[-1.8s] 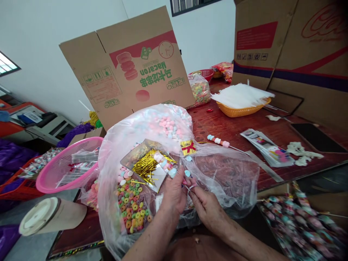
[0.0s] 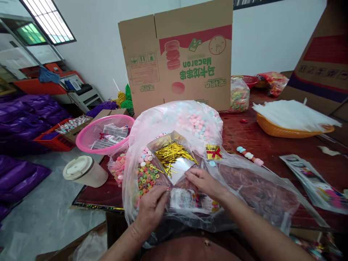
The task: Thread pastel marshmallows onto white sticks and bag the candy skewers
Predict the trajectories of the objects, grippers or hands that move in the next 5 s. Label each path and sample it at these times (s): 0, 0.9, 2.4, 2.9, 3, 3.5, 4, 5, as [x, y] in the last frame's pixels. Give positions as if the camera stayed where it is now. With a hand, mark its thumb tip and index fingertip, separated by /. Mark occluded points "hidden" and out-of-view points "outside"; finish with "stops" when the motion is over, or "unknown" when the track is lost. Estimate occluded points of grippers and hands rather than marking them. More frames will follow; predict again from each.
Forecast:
pastel marshmallow skewer in wrapper: hidden [181, 203] [195, 185] [264, 189] [329, 225] hidden hidden hidden
clear printed candy wrapper: hidden hidden hidden [219, 202] [219, 202] [219, 202] [212, 201] [221, 185]
left hand: [169, 194]/[174, 193] [184, 192]/[188, 198] [197, 185]/[201, 189] [213, 197]/[209, 195] [204, 194]/[202, 185] [211, 189]/[211, 193] [210, 198]/[209, 201] [209, 192]/[208, 195]
right hand: [184, 178]/[184, 190] [183, 189]/[189, 194] [199, 185]/[202, 195] [260, 202]/[255, 198] [312, 233]/[309, 231] [281, 217]/[275, 200] [215, 193]/[214, 197] [233, 165]/[234, 182]

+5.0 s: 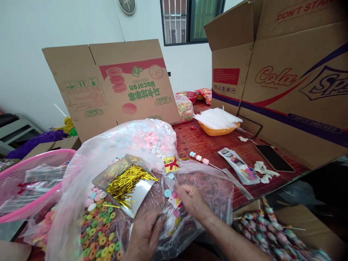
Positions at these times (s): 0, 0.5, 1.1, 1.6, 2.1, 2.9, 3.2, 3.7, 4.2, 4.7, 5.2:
pastel marshmallow skewer: [200, 159] [201, 156] [184, 216] [159, 213] [146, 202] [144, 204] [135, 236] [113, 256] outside [116, 249] outside
clear printed candy wrapper: [171, 205] [149, 206] [159, 223] [147, 208] [141, 198] [138, 202] [129, 242] outside outside [113, 258] outside
left hand: [162, 217]/[163, 221] [135, 219]/[142, 212] [144, 219]/[148, 215] [139, 189]/[141, 181] [156, 193]/[158, 199] [144, 229]/[143, 218] [144, 234]/[149, 236] outside [99, 247]/[99, 255] [122, 221]/[121, 231] [102, 244]/[103, 251]
right hand: [180, 179]/[185, 195] [214, 168]/[211, 169] [211, 214]/[204, 220] [177, 226]/[177, 238] [163, 226]/[166, 241] [164, 223]/[168, 236] [159, 224]/[154, 223] outside [129, 206]/[130, 210] [134, 214]/[135, 220] [130, 202]/[131, 206]

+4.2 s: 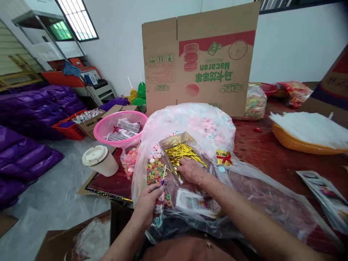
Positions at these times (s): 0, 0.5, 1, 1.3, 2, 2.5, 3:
pastel marshmallow skewer: [160, 199] [181, 194] [163, 203] [171, 196] [182, 194] [193, 198] [195, 205]
clear printed candy wrapper: [159, 203] [180, 198] [163, 207] [171, 200] [182, 198] [192, 203] [194, 210]
gold twist tie: hidden hidden hidden hidden [188, 176] [196, 176] [195, 184]
left hand: [166, 185]/[162, 190] [185, 177]/[183, 184] [168, 184]/[165, 189] [175, 181]/[175, 186] [186, 179]/[186, 185] [200, 180]/[198, 188] [201, 192]/[201, 203]
right hand: [181, 170]/[181, 173] [193, 178]/[192, 183] [182, 167]/[181, 170] [195, 168]/[192, 170] [196, 177]/[193, 181] [202, 186]/[206, 194] [202, 193]/[203, 199]

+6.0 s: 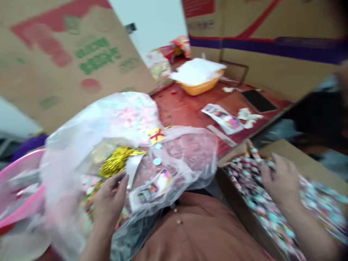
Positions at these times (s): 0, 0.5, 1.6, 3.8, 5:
stack of printed candy wrappers: [152, 190] [155, 193] [148, 187] [117, 174] hidden
stack of printed candy wrappers: [222, 118] [222, 118] [222, 118] [114, 171] [208, 112]
clear bag of gold twist ties: [117, 163] [117, 163] [117, 163] [112, 174] [215, 109]
small yellow and red packet: [157, 136] [157, 136] [162, 143] [155, 165] [155, 165]
left hand: [129, 180]/[127, 176] [151, 201]/[146, 185] [141, 197]/[144, 178] [101, 189]/[99, 186] [202, 104]/[201, 105]
right hand: [247, 161]/[246, 154] [153, 170]/[151, 173] [158, 143]/[160, 137] [112, 154]/[115, 148] [226, 101]/[227, 107]

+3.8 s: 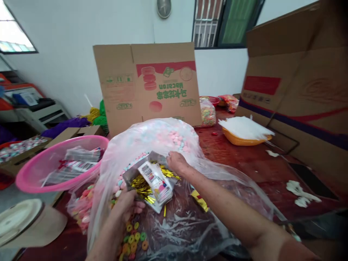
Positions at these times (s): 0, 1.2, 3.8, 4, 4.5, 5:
stack of printed candy wrappers: [155, 181] [258, 166] hidden [262, 167] stops
clear bag of gold twist ties: [150, 182] [269, 167] stops
large plastic bag of marshmallows and candy rings: [166, 188] [166, 188] [171, 178] [175, 174] [153, 196] [154, 194]
left hand: [142, 193]/[139, 188] [260, 158]/[255, 157] [128, 156]/[132, 158] [156, 147]/[158, 153] [47, 172]/[40, 157] outside
right hand: [162, 164]/[164, 160] [282, 164]/[281, 170] unknown

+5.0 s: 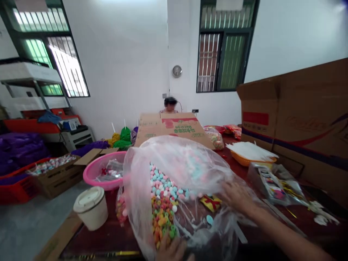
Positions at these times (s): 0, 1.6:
left hand: outside/[192, 256] [193, 227]/[191, 222]
right hand: [223, 192]/[220, 184] [219, 208]/[210, 202]

